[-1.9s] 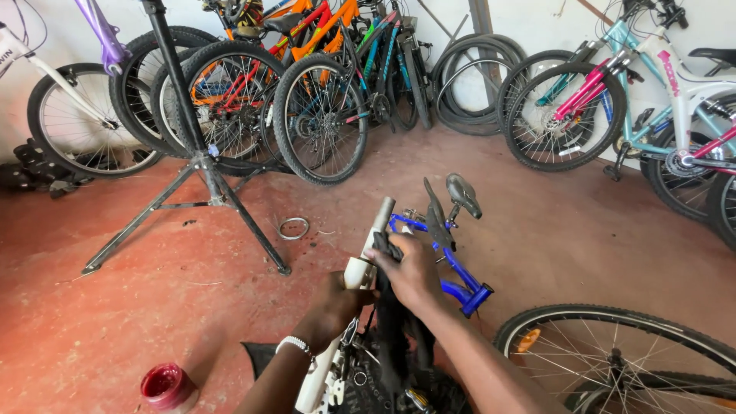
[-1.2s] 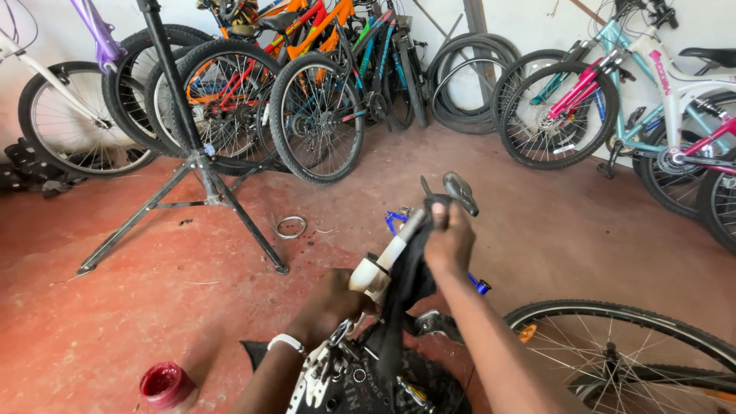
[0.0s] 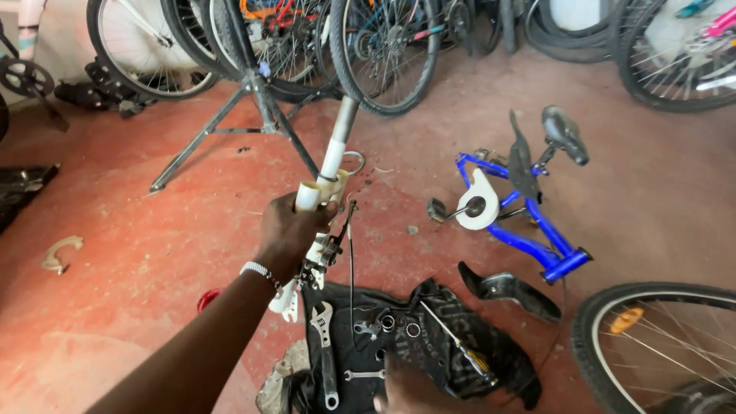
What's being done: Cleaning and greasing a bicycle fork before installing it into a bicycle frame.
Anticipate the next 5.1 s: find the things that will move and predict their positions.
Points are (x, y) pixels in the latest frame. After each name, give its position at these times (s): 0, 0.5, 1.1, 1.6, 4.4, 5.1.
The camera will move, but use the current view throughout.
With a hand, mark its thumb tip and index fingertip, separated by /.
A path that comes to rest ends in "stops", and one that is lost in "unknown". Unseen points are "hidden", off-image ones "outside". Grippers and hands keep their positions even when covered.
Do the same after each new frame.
white bicycle fork: (314, 219) (322, 253) (316, 273) (294, 308) (287, 318) (287, 318)
blue bicycle frame with saddle: (523, 213) (523, 213) (523, 213) (523, 213) (431, 235) (423, 241)
brake cable with lever: (351, 276) (371, 246) (394, 212) (372, 229) (330, 241) (330, 241)
left hand: (332, 211)/(328, 210) (332, 231)/(333, 247) (319, 239)/(313, 261) (281, 287)/(289, 290) (389, 298)/(383, 273) (379, 297)/(377, 270)
right hand: (366, 413)/(375, 359) (344, 383)/(330, 353) (408, 231)/(402, 229) (389, 252)/(374, 206) (434, 385)/(423, 380) (444, 320)/(431, 320)

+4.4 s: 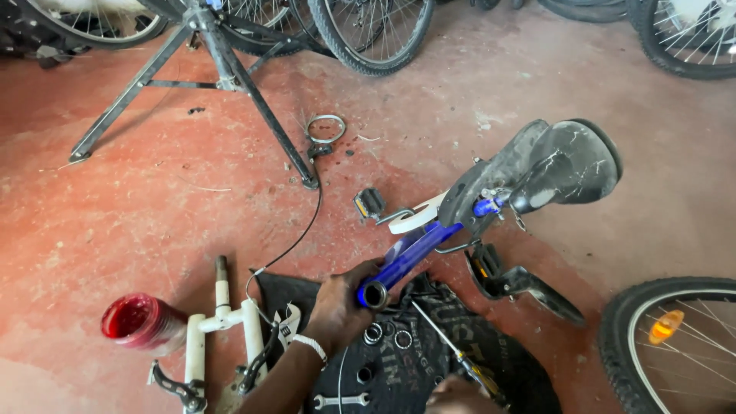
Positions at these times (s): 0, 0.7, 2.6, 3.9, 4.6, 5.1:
black rag: hidden (450, 386) outside (395, 349) (392, 322) (367, 323)
blue bicycle frame with saddle: (454, 219) (441, 226) (441, 229) (441, 229) (441, 229) (431, 228)
left hand: (387, 304)/(381, 267) (375, 299)/(374, 262) (381, 356)/(365, 352) (388, 358)/(382, 336) (339, 321)/(343, 332) (334, 289)/(351, 299)
right hand: outside/(430, 406) (464, 337)/(446, 335) outside (422, 328)/(416, 312) (410, 287)/(396, 272) (383, 293)/(370, 275)

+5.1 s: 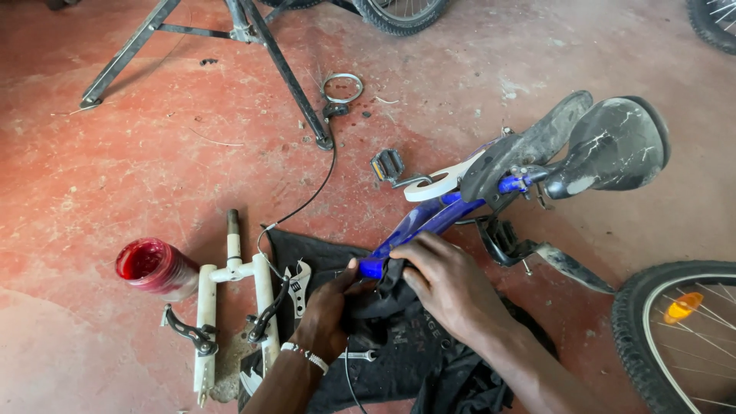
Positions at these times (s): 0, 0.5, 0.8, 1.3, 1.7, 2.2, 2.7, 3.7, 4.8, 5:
black rag: (389, 305) (387, 300) (398, 323) (400, 292) (385, 304) (395, 316) (398, 307) (411, 318) (398, 323) (400, 315)
left hand: (351, 262)/(368, 275) (355, 262)/(356, 271) (353, 266)/(364, 271) (359, 280)/(366, 276) (363, 272)/(372, 278) (357, 273)/(357, 275) (361, 263)/(363, 276) (368, 314)/(371, 310) (385, 298)/(390, 295) (358, 281)/(379, 298)
right hand: (409, 273)/(395, 252) (404, 272)/(404, 272) (418, 286)/(406, 288) (422, 282)/(407, 263) (406, 292)/(403, 281) (428, 275)/(410, 271) (403, 284)/(393, 264) (430, 299)/(427, 270) (409, 303)/(408, 290) (409, 282)/(406, 263)

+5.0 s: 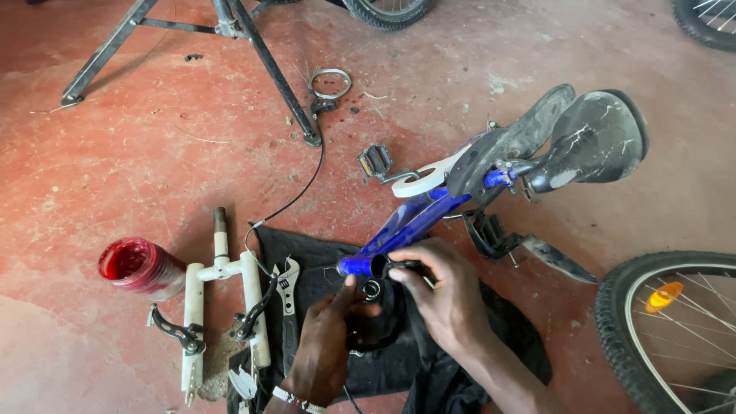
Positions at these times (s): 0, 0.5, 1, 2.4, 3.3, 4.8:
black rag: (389, 310) (383, 295) (404, 317) (407, 321) (427, 299) (376, 275)
left hand: (347, 277)/(369, 294) (364, 258)/(377, 273) (359, 262)/(383, 274) (390, 308)/(396, 300) (416, 331)/(406, 327) (358, 268)/(352, 259)
right hand: (398, 278)/(394, 258) (390, 262)/(397, 267) (416, 293)/(414, 280) (420, 307)/(407, 279) (446, 273)/(431, 274) (386, 288)/(392, 277)

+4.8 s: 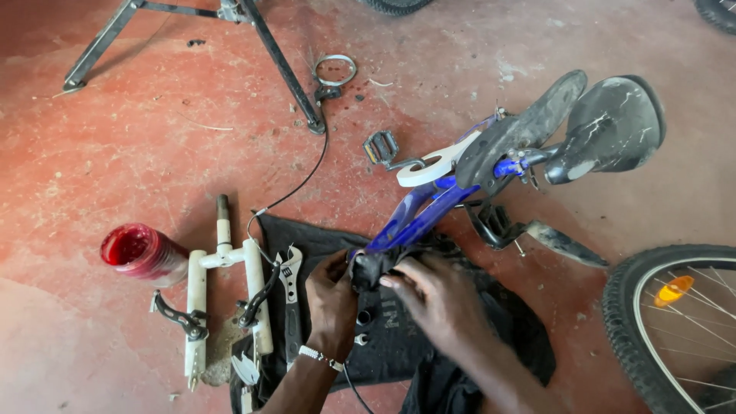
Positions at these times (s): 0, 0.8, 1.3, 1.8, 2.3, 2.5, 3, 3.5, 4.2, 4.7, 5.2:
black rag: (377, 270) (388, 261) (382, 285) (408, 297) (401, 282) (388, 309) (407, 307) (419, 332) (424, 325) (427, 297) (395, 284)
left hand: (359, 263)/(353, 253) (367, 263)/(364, 256) (363, 265)/(356, 258) (365, 263)/(359, 254) (368, 264)/(362, 255) (371, 270)/(365, 261) (363, 265)/(359, 257) (419, 309)/(418, 280) (411, 313)/(410, 314) (414, 314)/(423, 305) (376, 289)/(382, 302)
right hand: (388, 283)/(394, 272) (407, 273)/(400, 241) (402, 270)/(397, 273) (416, 289)/(415, 292) (405, 277)/(410, 255) (406, 275)/(404, 281) (447, 313)/(421, 287) (419, 302)/(412, 292) (436, 312)/(441, 303) (449, 281)/(443, 274) (395, 270)/(404, 262)

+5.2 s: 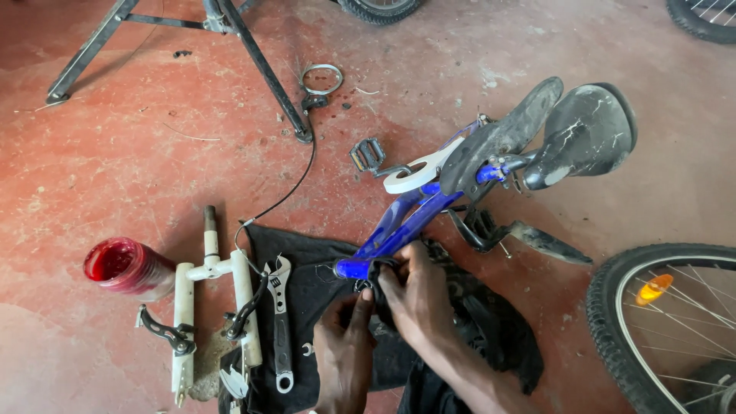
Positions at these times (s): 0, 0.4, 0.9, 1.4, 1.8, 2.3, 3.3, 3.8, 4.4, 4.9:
black rag: (385, 287) (388, 310) (427, 316) (463, 245) (381, 243) (393, 219) (401, 240) (440, 234) (425, 278) (387, 268)
left hand: (366, 293)/(373, 305) (362, 283)/(354, 282) (370, 290)/(391, 306) (366, 287)/(391, 298) (377, 289)/(393, 295) (367, 281)/(391, 291) (364, 283)/(387, 291) (357, 276)/(383, 285) (353, 269)/(380, 281) (360, 260)/(371, 276)
right hand: (385, 273)/(394, 265) (398, 274)/(381, 282) (440, 305)/(419, 298) (468, 265)/(471, 228) (448, 266)/(405, 231) (437, 242)/(407, 218) (399, 230)/(393, 233) (441, 212)/(432, 217) (428, 255)/(428, 254) (389, 269)/(401, 258)

